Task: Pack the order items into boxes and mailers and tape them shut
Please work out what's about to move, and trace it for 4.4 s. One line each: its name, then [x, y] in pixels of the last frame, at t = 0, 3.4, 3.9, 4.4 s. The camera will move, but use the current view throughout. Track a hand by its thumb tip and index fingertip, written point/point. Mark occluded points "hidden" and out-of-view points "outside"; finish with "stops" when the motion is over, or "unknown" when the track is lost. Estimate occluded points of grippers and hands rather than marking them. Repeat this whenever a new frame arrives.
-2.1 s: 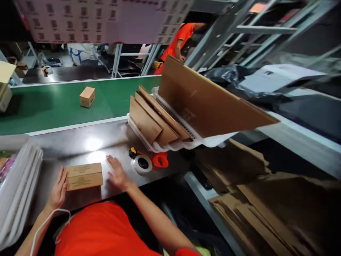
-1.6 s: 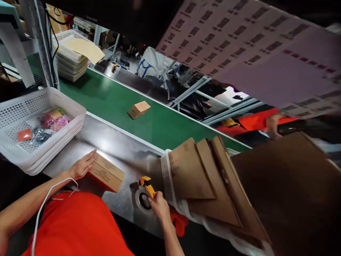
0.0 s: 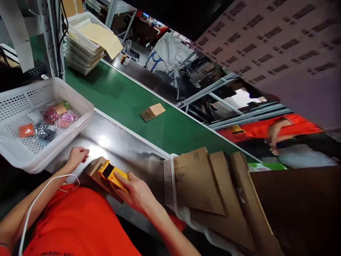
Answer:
small printed cardboard box: [101, 178] hidden [104, 161] [104, 161]
bunch of colorful bead bags: [51, 121] [51, 121] [57, 122] [64, 122]

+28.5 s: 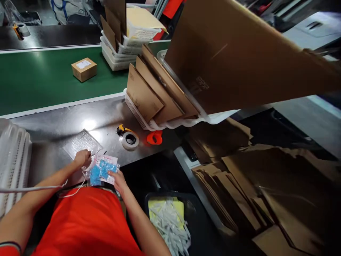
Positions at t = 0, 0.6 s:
blue bead bags with pink card: [103, 170] [102, 161]
right hand: [107, 172]/[109, 168] [105, 163]/[108, 160]

